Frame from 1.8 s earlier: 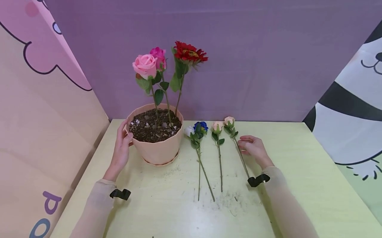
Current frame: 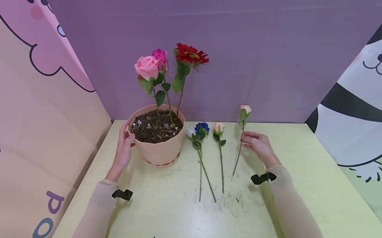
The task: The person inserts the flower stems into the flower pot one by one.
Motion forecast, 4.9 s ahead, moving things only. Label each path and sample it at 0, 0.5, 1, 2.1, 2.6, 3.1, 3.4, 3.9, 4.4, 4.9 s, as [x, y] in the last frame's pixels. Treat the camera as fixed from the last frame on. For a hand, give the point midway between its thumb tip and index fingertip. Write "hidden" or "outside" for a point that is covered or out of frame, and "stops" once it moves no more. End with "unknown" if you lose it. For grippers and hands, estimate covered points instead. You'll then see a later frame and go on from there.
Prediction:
peach rose: [242, 134] [245, 127] [248, 120] [244, 101] [231, 85] [203, 74] [195, 72] [169, 80] [141, 95] [131, 101]
right hand: [246, 134] [248, 128] [250, 125] [239, 108] [222, 98] [200, 89] [193, 89] [170, 96] [150, 104] [145, 112]

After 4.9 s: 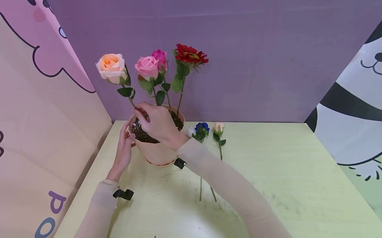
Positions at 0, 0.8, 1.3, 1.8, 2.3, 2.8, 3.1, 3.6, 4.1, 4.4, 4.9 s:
peach rose: [131, 102] [147, 95] [143, 97] stops
right hand: [145, 112] [157, 111] [155, 112] [155, 111] [164, 111] [180, 114] [194, 116] [218, 123] [227, 137] [227, 142] [226, 144]

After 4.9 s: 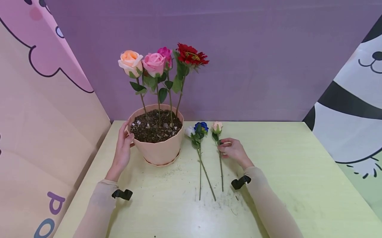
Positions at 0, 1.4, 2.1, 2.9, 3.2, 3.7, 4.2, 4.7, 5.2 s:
peach rose: [220, 152] [217, 125] [208, 96] [173, 88] [162, 95] [145, 106] [141, 106] [145, 104] [144, 104]
right hand: [225, 144] [223, 123] [211, 103] [177, 100] [168, 105] [154, 119] [153, 123] [153, 121] [159, 120]

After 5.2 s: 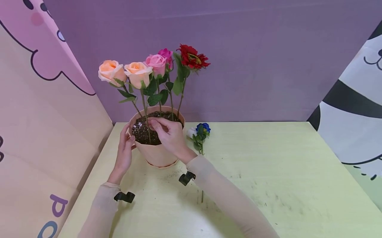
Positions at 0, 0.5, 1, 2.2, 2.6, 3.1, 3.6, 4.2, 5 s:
blue rose: [202, 144] [202, 144] [202, 144] [202, 144] [202, 144] [199, 156] [201, 153] [203, 136] [215, 93]
right hand: [159, 121] [164, 120] [179, 116] [209, 143] [209, 146] [208, 147] [211, 141] [214, 124] [220, 96]

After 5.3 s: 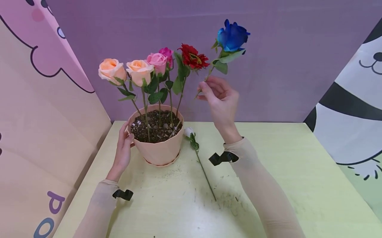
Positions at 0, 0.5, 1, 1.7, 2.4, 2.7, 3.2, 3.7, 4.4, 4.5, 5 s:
blue rose: [209, 75] [172, 91] [163, 97] [162, 97] [154, 97] [156, 98] [162, 96] [176, 78] [169, 85] stops
right hand: [208, 86] [179, 96] [171, 110] [171, 114] [165, 118] [166, 118] [169, 119] [178, 107] [175, 110] [177, 111] [182, 107]

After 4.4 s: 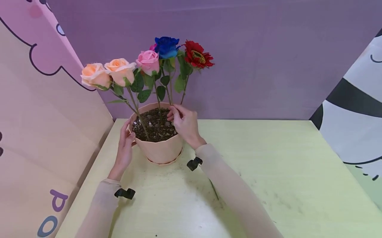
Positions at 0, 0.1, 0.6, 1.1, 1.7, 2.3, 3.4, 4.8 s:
white rose: [214, 190] [214, 190] [214, 190] [214, 190] [214, 190] [201, 155] [203, 153] [220, 109]
right hand: [178, 109] [180, 109] [185, 106] [198, 110] [206, 138] [205, 147] [208, 144] [223, 109]

